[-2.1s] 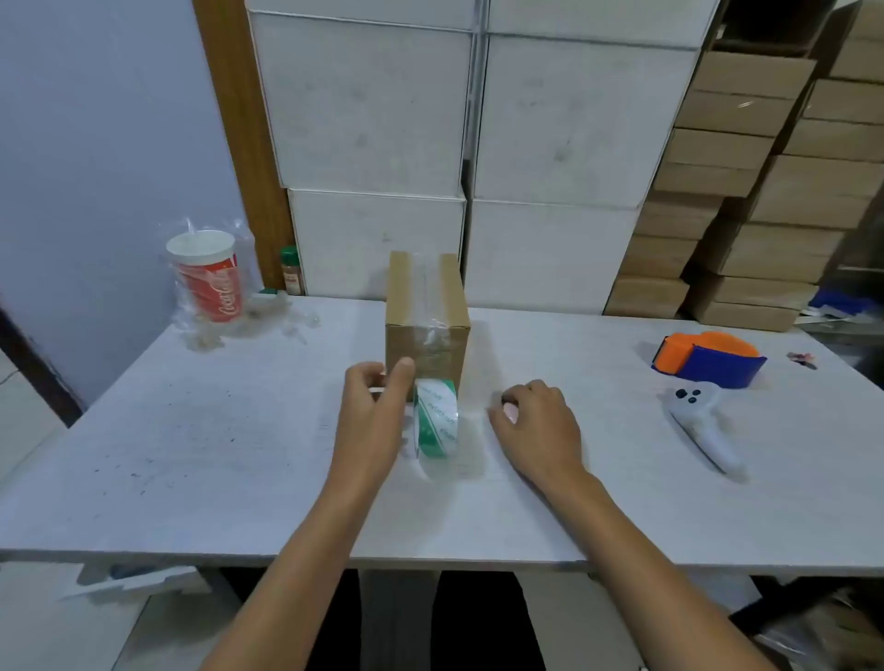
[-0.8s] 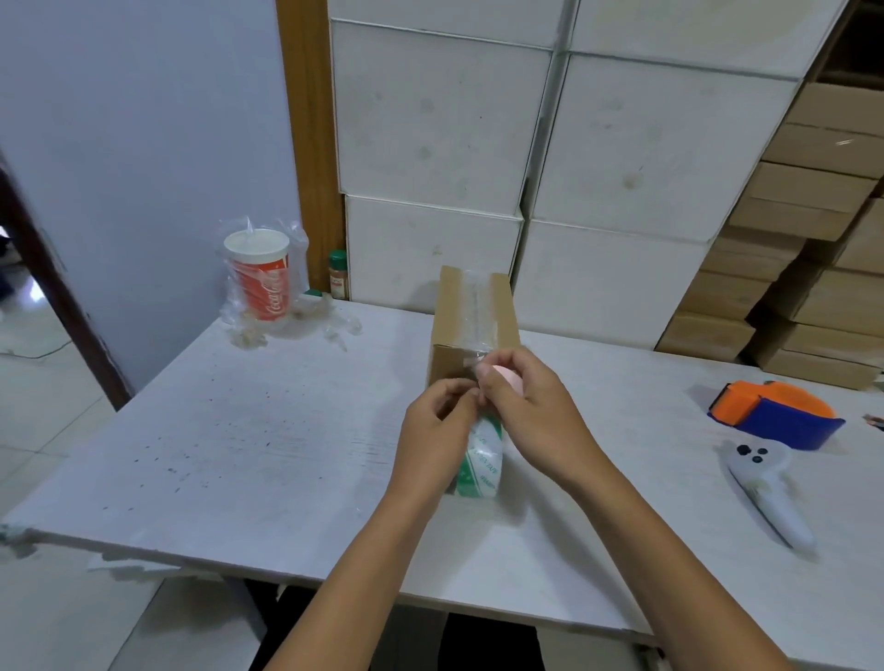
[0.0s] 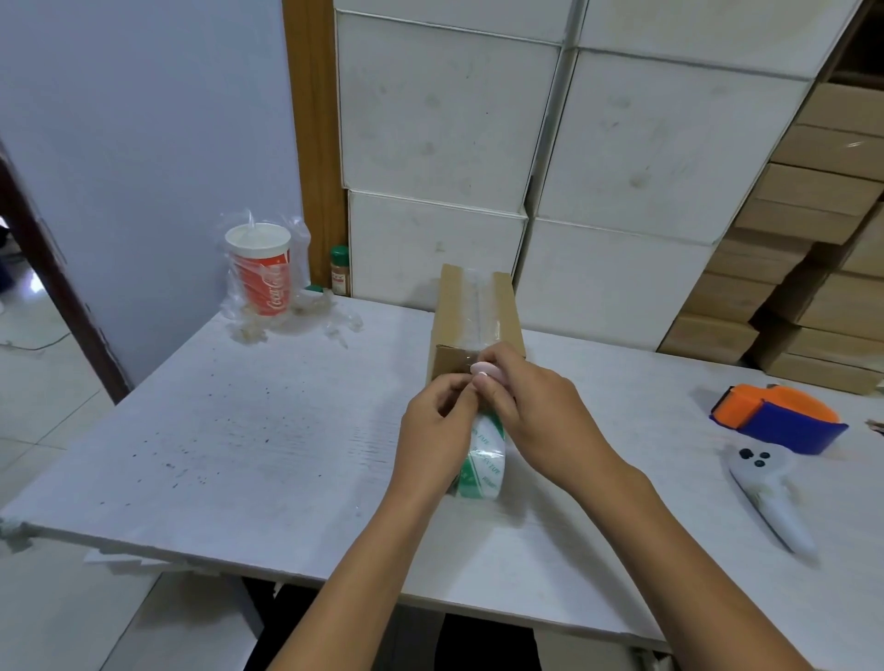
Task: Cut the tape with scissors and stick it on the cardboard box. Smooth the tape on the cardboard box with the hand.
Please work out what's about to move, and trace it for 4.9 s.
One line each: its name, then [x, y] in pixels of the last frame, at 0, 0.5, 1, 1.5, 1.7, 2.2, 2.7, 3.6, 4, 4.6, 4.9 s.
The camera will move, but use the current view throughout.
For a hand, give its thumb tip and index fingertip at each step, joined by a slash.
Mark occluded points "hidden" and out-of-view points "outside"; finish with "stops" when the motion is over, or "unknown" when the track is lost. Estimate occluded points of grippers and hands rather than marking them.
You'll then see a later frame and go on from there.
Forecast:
clear tape roll with green and white core: [479, 458] [482, 458] [483, 456] [485, 455] [486, 453] [486, 452] [454, 453] [412, 480] stops
small pink cutter: [488, 372] [472, 369] [484, 372] [495, 374] [500, 375] [498, 376] [523, 411] [537, 433] stops
left hand: [474, 380]/[490, 380] [469, 383]/[485, 400] [466, 383]/[481, 394] [467, 383]/[483, 396] [465, 382]/[479, 398] [465, 381]/[479, 397] [431, 396]/[439, 398] [367, 465]/[368, 462] [364, 464]/[368, 438] [352, 459]/[369, 415] [409, 375]/[419, 334]
right hand: [481, 375]/[479, 376] [473, 372]/[473, 375] [485, 375]/[482, 375] [484, 381]/[484, 379] [480, 381]/[490, 380] [486, 385]/[484, 378] [509, 417]/[516, 417] [531, 440]/[537, 439] [521, 442]/[534, 417] [526, 435]/[541, 404] [537, 382]/[543, 344]

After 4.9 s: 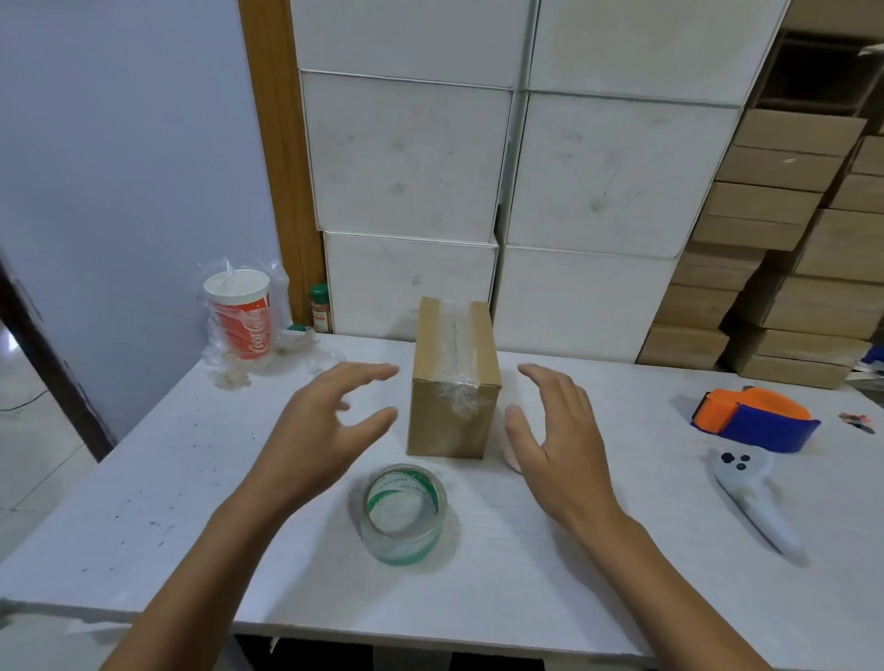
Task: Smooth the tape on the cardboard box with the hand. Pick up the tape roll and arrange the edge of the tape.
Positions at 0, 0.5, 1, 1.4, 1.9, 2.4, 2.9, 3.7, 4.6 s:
clear tape roll with green and white core: [402, 515] [402, 515] [402, 515] [402, 515] [402, 515] [402, 515] [398, 514] [432, 486] [462, 489]
left hand: [392, 410]/[399, 369] [445, 391]/[451, 372] [447, 386]/[451, 373] [454, 388]/[458, 377] [434, 388]/[446, 363] [328, 501]/[379, 472] [353, 488]/[358, 492] [419, 444]/[426, 431] [475, 444]/[465, 424]
right hand: [517, 406]/[520, 369] [470, 393]/[464, 372] [470, 384]/[463, 371] [474, 386]/[463, 373] [476, 391]/[468, 373] [477, 394]/[468, 373] [419, 440]/[418, 412] [401, 494]/[419, 442] [480, 437]/[473, 443]

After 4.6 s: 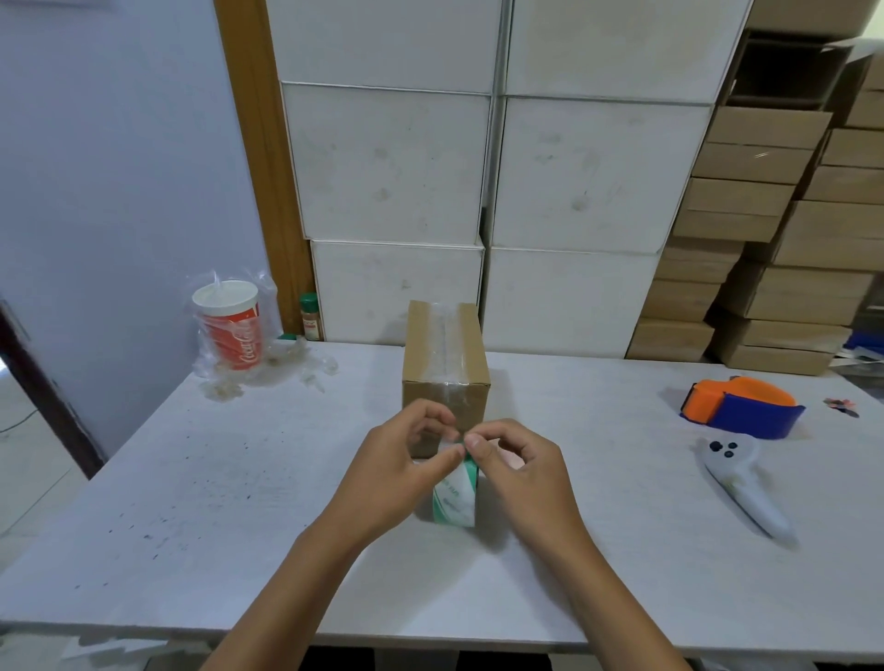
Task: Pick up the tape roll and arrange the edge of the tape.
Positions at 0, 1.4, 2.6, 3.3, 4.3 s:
left hand: [465, 442]/[456, 423] [459, 447]/[464, 442] [457, 446]/[464, 443] [439, 448]/[448, 425] [417, 476]/[418, 442]
right hand: [471, 436]/[464, 442] [476, 435]/[487, 407] [478, 444]/[468, 453] [443, 508]/[468, 437] [416, 505]/[439, 435]

